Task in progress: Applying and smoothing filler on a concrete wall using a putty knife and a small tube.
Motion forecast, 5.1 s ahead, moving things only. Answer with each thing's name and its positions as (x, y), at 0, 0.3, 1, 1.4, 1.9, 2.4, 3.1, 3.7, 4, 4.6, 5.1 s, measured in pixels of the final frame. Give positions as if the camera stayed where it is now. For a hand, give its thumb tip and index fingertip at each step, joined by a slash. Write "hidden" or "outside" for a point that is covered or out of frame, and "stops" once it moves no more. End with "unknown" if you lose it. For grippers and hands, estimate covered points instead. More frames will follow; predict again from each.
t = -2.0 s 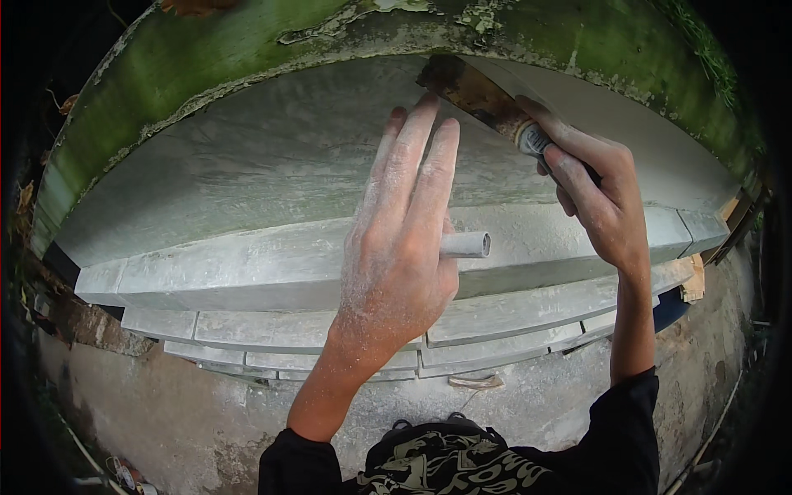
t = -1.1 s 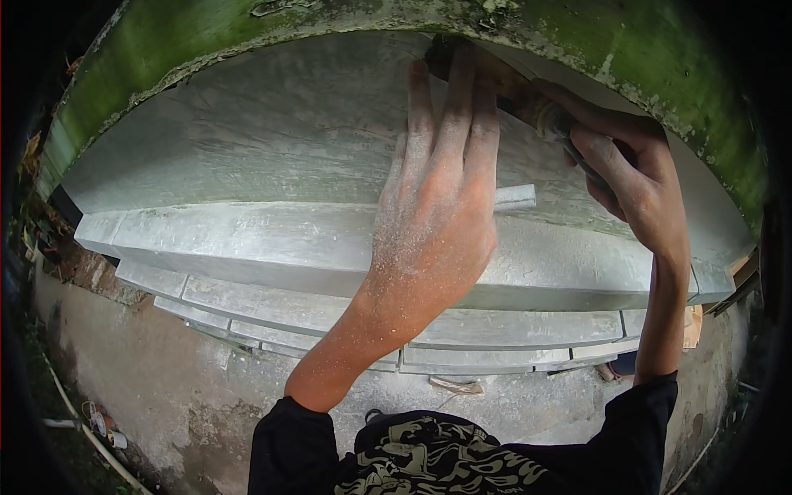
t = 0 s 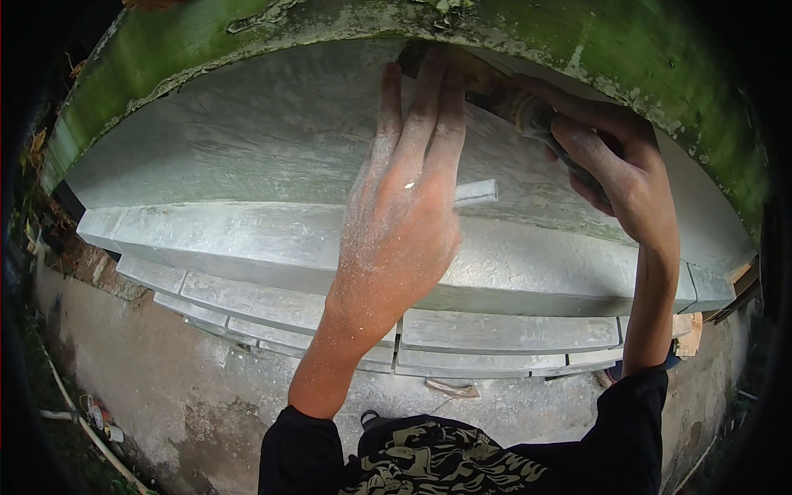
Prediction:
rusty putty knife with dark handle: (516, 105) (561, 137) (570, 143) (540, 126) (573, 184) (548, 157) (560, 201) (558, 198) (556, 192) (544, 173) (529, 146)
small white tube: (470, 193) (521, 225) (524, 233) (500, 214) (546, 253) (533, 225) (537, 257) (541, 253) (547, 251) (537, 235) (532, 227)
left hand: (427, 177)/(452, 87) (467, 200)/(505, 115) (478, 208)/(513, 127) (452, 198)/(491, 104) (502, 228)/(531, 143) (496, 215)/(508, 122) (494, 236)/(511, 149) (495, 233)/(506, 141) (507, 240)/(514, 146) (495, 227)/(506, 130) (481, 225)/(485, 123)
right hand: (559, 133)/(530, 95) (600, 159)/(569, 124) (596, 161)/(571, 125) (577, 150)/(551, 109) (595, 231)/(586, 168) (572, 204)/(566, 146) (572, 256)/(572, 185) (564, 243)/(562, 177) (570, 231)/(564, 168) (565, 224)/(554, 167) (551, 199)/(538, 142)

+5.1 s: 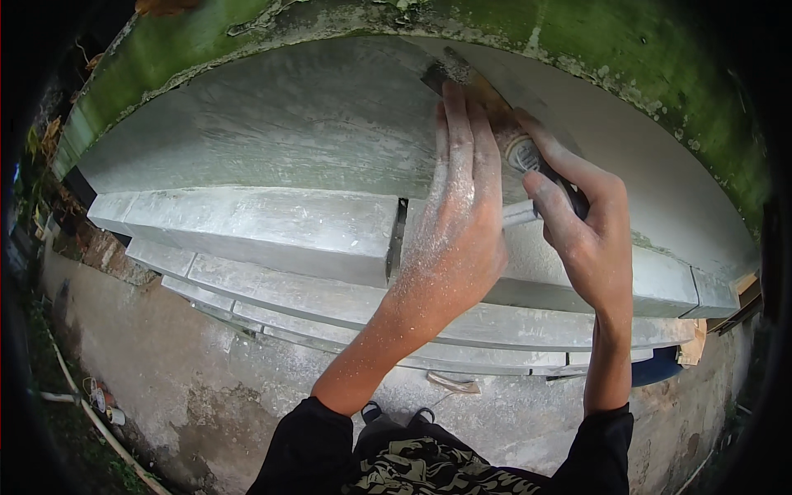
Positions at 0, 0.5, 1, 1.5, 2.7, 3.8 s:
rusty putty knife with dark handle: (510, 134) (518, 259) (552, 163) (550, 178) (548, 160) (557, 160)
small white tube: (515, 214) (386, 365) (523, 226) (521, 246) hidden (538, 219)
left hand: (466, 213)/(466, 112) (386, 341)/(438, 273) (484, 209)/(504, 117) (483, 220)/(497, 131) unknown
right hand: (532, 186)/(521, 130) (537, 304)/(534, 240) (577, 203)/(566, 155) (570, 204)/(560, 158) (575, 200)/(564, 149) (580, 187)/(569, 144)

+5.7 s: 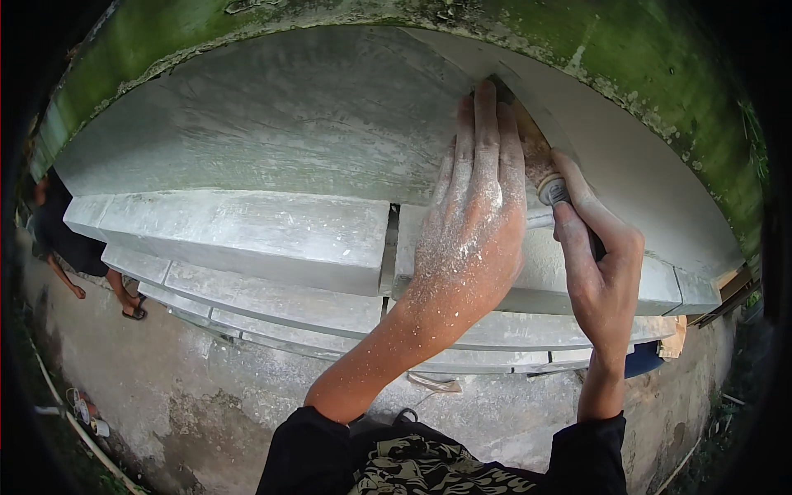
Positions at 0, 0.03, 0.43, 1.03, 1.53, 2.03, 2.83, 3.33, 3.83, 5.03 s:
rusty putty knife with dark handle: (542, 171) (549, 179) (535, 174) (549, 172) (546, 155) (541, 162) (527, 163) (524, 159) (531, 166) (544, 170)
small white tube: (537, 218) (541, 226) (526, 220) (525, 221) (536, 203) (521, 213) (515, 206) (510, 200) (511, 212) (500, 227)
left hand: (504, 196)/(497, 111) (502, 195)/(495, 109) (492, 203)/(495, 116) (487, 200)/(499, 110) (494, 187)/(492, 95) (476, 201)/(487, 100) (478, 186)/(484, 87) (474, 192)/(478, 92) (470, 187)/(467, 86) (457, 211)/(489, 120)
right hand: (564, 205)/(559, 156) (564, 203)/(560, 154) (559, 206)/(552, 168) (565, 207)/(559, 156) (579, 194)/(564, 149) (565, 219)/(555, 155) (532, 198)/(535, 136) (537, 207)/(533, 146) (536, 205)/(526, 159) (556, 214)/(551, 156)

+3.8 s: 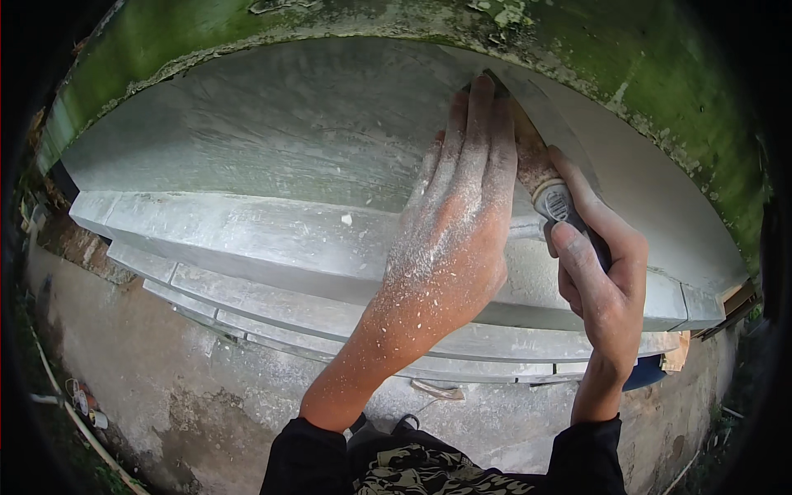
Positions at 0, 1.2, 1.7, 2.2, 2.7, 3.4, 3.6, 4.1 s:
rusty putty knife with dark handle: (543, 181) (555, 185) (542, 142) (554, 142) (562, 144) (541, 129) (535, 114) (450, 410)
small white tube: (522, 228) (510, 241) (519, 197) (536, 201) (546, 204) (520, 183) (511, 165) (283, 447)
left hand: (481, 200)/(482, 98) (467, 224)/(502, 133) (485, 194)/(473, 102) (505, 195)/(489, 103) (510, 196)/(494, 98) (481, 184)/(469, 86) (467, 177)/(460, 80) (287, 430)/(292, 416)
right hand: (547, 222)/(538, 173) (566, 231)/(563, 171) (575, 177)/(557, 125) (585, 183)/(567, 150) (597, 181)/(573, 136) (577, 159)/(553, 112) (562, 153)/(540, 105) (465, 429)/(457, 410)

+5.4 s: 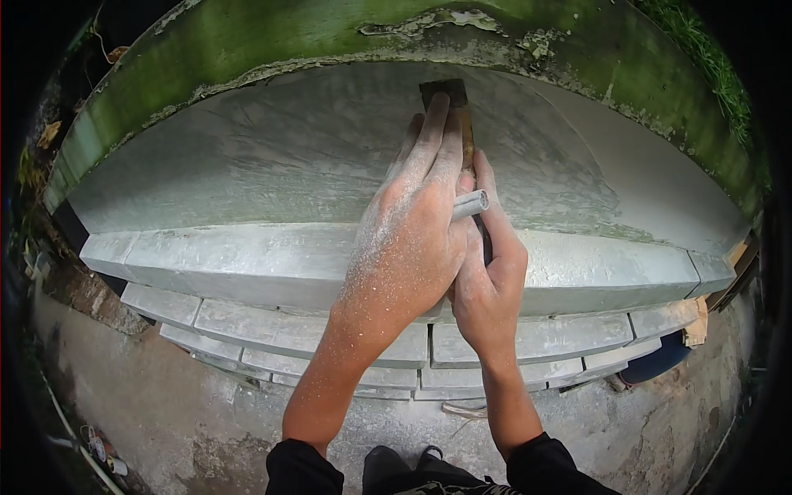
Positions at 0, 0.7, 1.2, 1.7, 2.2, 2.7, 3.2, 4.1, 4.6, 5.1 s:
rusty putty knife with dark handle: (468, 179) (462, 164) (482, 175) (485, 170) (496, 177) (507, 173) (508, 158) (508, 166) (518, 163) (516, 423)
small white tube: (467, 205) (394, 158) (435, 160) (433, 145) (447, 154) (460, 147) (463, 131) (459, 135) (472, 129) (390, 438)
left hand: (455, 173)/(455, 108) (421, 138)/(422, 142) (473, 125)/(466, 166) (470, 120)/(468, 169) (484, 118)/(476, 171) (493, 119)/(485, 173) (499, 120)/(486, 168) (491, 127)/(483, 172) (495, 106)/(491, 156) (396, 427)/(394, 431)
right hand: (464, 215)/(480, 151) (461, 205)/(480, 152) (483, 215)/(499, 160) (489, 210)/(504, 153) (500, 214)/(512, 162) (507, 214)/(517, 166) (515, 218)/(522, 167) (509, 210)/(515, 161) (521, 205)/(524, 156) (507, 442)/(522, 421)

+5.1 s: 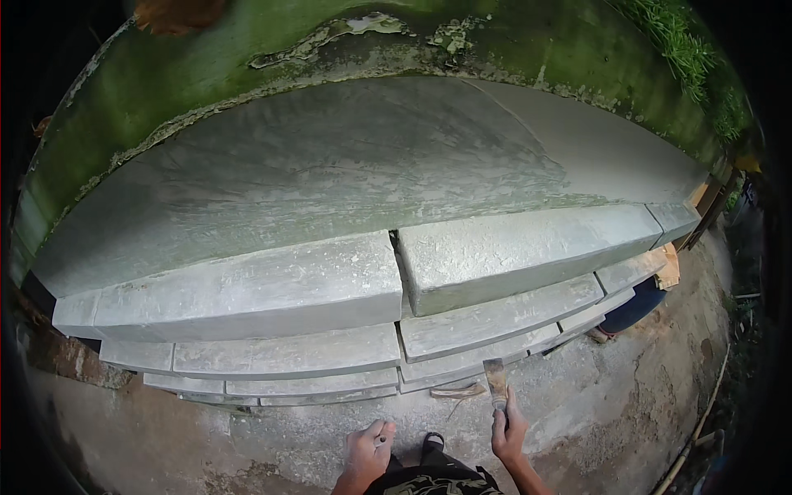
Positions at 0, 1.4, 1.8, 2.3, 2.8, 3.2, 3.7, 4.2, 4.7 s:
rusty putty knife with dark handle: (499, 398) (498, 272) (483, 178) (477, 171) (473, 181) (467, 160) (468, 162) (479, 167) (494, 204)
small white tube: (380, 441) (441, 371) (444, 183) (445, 161) (440, 170) (437, 154) (440, 152) (449, 154) (450, 187)
left hand: (382, 429)/(382, 433) (463, 327)/(459, 310) (477, 158)/(450, 153) (471, 145)/(465, 179) (465, 148)/(460, 182) (460, 144)/(456, 181) (465, 136)/(457, 175) (474, 133)/(467, 172) (478, 156)/(488, 186)
right hand: (495, 419)/(504, 395) (517, 311)/(499, 253) (486, 222)/(489, 160) (477, 220)/(479, 164) (476, 221)/(476, 167) (477, 200)/(469, 151) (478, 210)/(471, 160) (487, 209)/(483, 156) (496, 230)/(502, 164)

